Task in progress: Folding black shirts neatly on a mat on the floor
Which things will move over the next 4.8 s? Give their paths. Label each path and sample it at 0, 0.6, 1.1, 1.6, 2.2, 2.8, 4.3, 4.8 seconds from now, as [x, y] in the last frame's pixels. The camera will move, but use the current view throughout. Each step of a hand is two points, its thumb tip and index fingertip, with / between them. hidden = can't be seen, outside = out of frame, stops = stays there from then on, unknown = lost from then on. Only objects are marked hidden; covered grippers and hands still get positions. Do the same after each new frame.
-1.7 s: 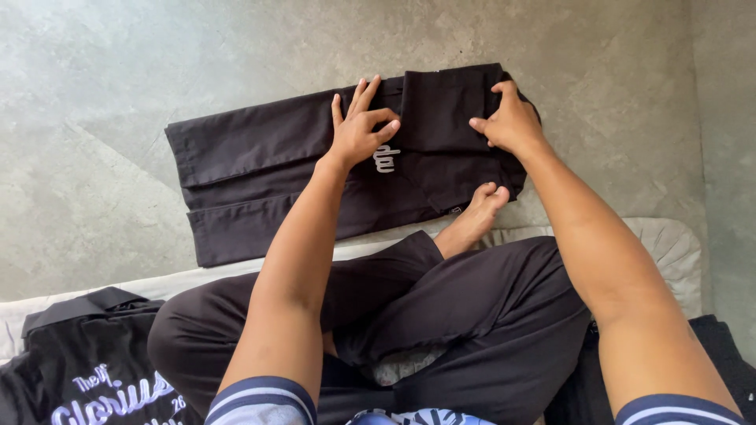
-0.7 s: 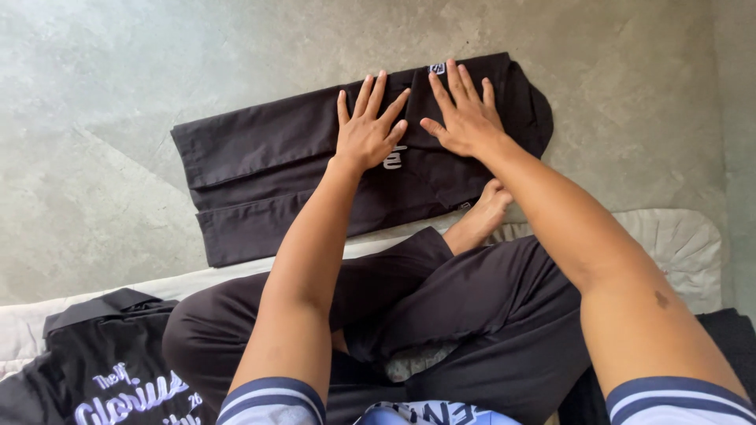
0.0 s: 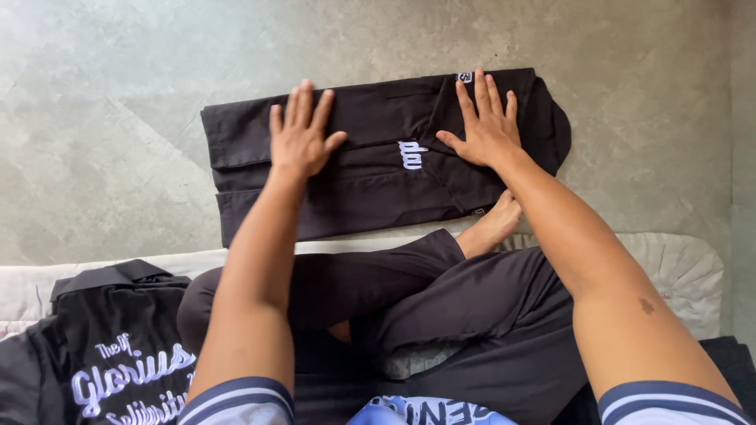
black button-up shirt with white logos: [384, 157] [384, 157] [384, 157] [384, 157] [384, 157] [463, 138] [457, 139] [451, 142]
left hand: [344, 133]/[327, 92] [276, 135]/[247, 98] [277, 135]/[231, 98] [271, 131]/[230, 95] [304, 130]/[274, 121] [318, 143]/[295, 143] [318, 150]/[300, 149] [324, 148]/[311, 137]
right hand: [439, 132]/[460, 79] [456, 108]/[479, 71] [452, 115]/[489, 67] [427, 142]/[440, 97] [488, 112]/[503, 74] [344, 167]/[355, 139] [348, 164]/[350, 142] [339, 163]/[328, 145]

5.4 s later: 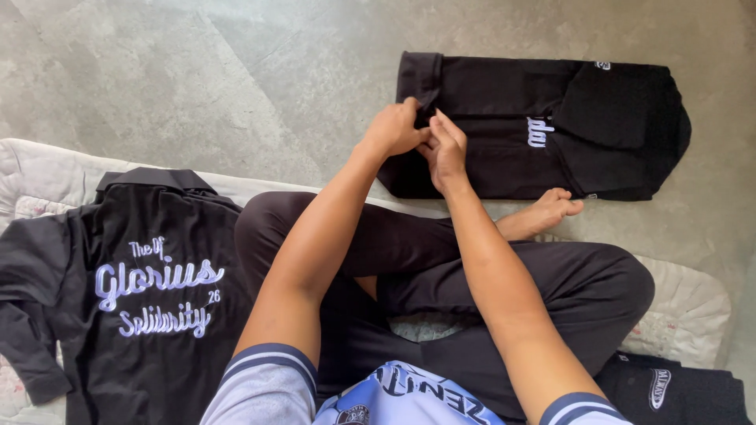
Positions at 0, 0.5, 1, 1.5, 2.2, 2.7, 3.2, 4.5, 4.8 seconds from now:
left hand: [428, 133]/[414, 113] [435, 144]/[423, 120] [433, 189]/[427, 185] [424, 127]/[420, 109] [438, 127]/[430, 90] [424, 117]/[425, 87] [394, 122]/[397, 97] [418, 129]/[404, 127] [412, 128]/[401, 125]
right hand: [431, 121]/[430, 108] [432, 122]/[438, 109] [440, 128]/[455, 103] [443, 130]/[457, 105] [441, 134]/[455, 100] [409, 154]/[427, 115] [405, 152]/[426, 115] [417, 152]/[440, 121] [420, 148]/[441, 119]

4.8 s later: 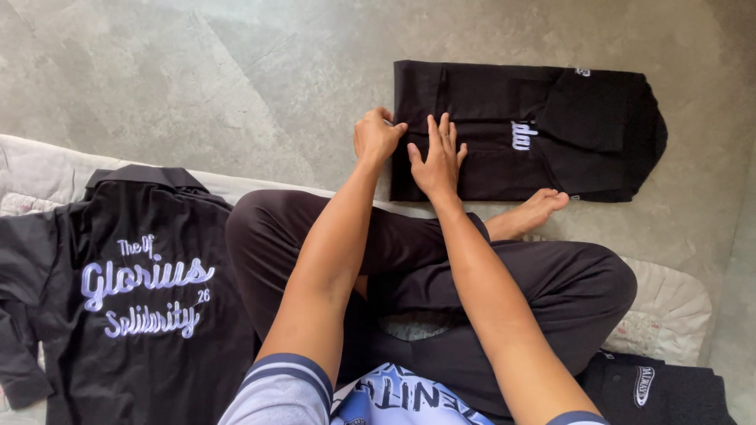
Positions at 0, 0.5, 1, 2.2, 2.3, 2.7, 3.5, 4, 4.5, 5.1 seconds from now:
black button-up shirt with white logos: [524, 133] [502, 127] [503, 130] [517, 129] [521, 131] [521, 132] [503, 135] [479, 127] [458, 129] [454, 128]
left hand: [402, 125]/[392, 122] [381, 111]/[370, 112] [379, 115]/[368, 117] [421, 112]/[411, 107] [427, 113]/[426, 108] [420, 124]/[414, 117] [406, 121]/[373, 98] [390, 119]/[358, 97] [377, 110]/[376, 105] [382, 104]/[379, 102]
right hand: [410, 144]/[431, 117] [431, 135]/[432, 120] [415, 146]/[420, 128] [429, 114]/[415, 109] [444, 111]/[428, 110] [461, 128]/[459, 137] [488, 127]/[491, 128] [483, 115]/[478, 125] [467, 127]/[474, 123] [489, 127]/[494, 126]

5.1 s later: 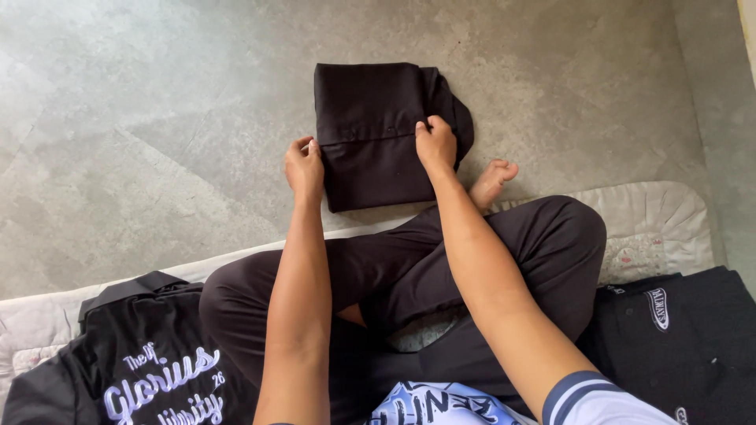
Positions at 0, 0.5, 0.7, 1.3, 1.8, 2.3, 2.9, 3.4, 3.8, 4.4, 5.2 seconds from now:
black button-up shirt with white logos: [387, 136] [374, 138] [374, 135] [372, 137] [362, 138] [346, 140] stops
left hand: [312, 142]/[310, 140] [309, 146]/[304, 143] [308, 141]/[300, 140] [317, 143]/[314, 145] [310, 146]/[294, 143] [330, 142]/[312, 127] [358, 130]/[328, 108] [351, 119]/[314, 91] [345, 117]/[309, 93] [360, 177]/[345, 144] [343, 174]/[312, 146]
right hand: [420, 121]/[427, 117] [416, 124]/[417, 125] [422, 126]/[423, 126] [426, 115]/[432, 110] [422, 116]/[428, 108] [375, 136]/[380, 110] [356, 169]/[364, 127] [355, 165]/[360, 123] [354, 165]/[359, 123] [361, 177]/[369, 135] [411, 146]/[405, 129]

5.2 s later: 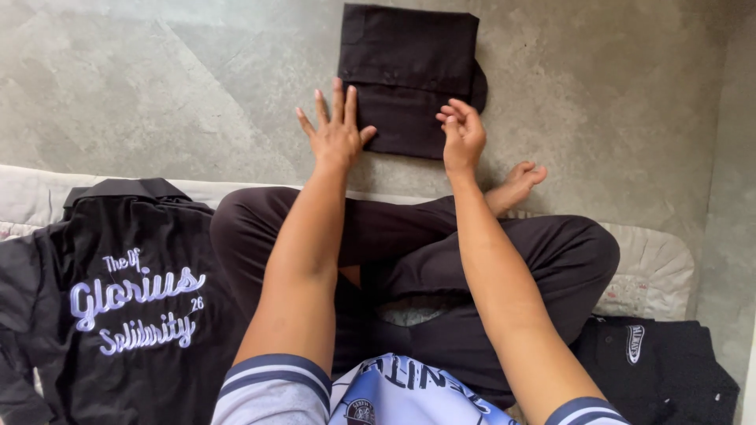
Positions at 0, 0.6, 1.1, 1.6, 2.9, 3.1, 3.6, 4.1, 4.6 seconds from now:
black button-up shirt with white logos: [408, 81] [408, 81] [388, 71] [390, 65] [420, 99] [411, 95] [415, 129] [406, 109] [405, 114]
left hand: [374, 128]/[350, 91] [406, 172]/[408, 112] [404, 159]/[401, 103] [391, 140]/[402, 100] [361, 93]/[360, 99] [345, 82]/[348, 85] [347, 78]/[343, 82] [351, 99]/[319, 81] [343, 87]/[337, 78]
right hand: [448, 120]/[448, 102] [434, 126]/[451, 127] [427, 123]/[434, 123] [431, 112]/[433, 120] [464, 117]/[466, 83] [462, 100]/[465, 92] [476, 92]/[474, 92] [463, 118]/[475, 111] [465, 109]/[475, 91]

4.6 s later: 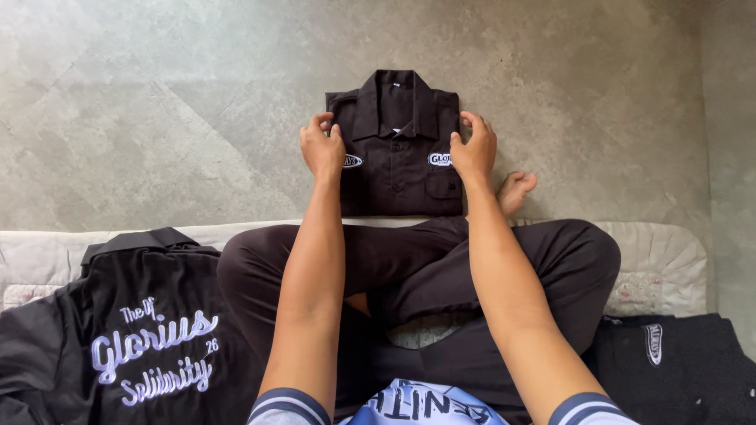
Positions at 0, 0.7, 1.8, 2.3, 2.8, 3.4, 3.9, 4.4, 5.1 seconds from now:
left hand: [335, 128]/[329, 121] [335, 108]/[328, 107] [374, 107]/[358, 94] [385, 130]/[355, 99] [389, 136]/[354, 106] [373, 136]/[348, 105] [322, 136]/[317, 131] [337, 155]/[331, 153] [335, 143]/[334, 144]
right hand: [454, 135]/[462, 117] [444, 115]/[442, 100] [426, 111]/[433, 88] [415, 124]/[430, 95] [426, 126]/[440, 101] [413, 135]/[427, 105] [457, 130]/[466, 120] [451, 145]/[458, 136] [450, 144]/[453, 139]

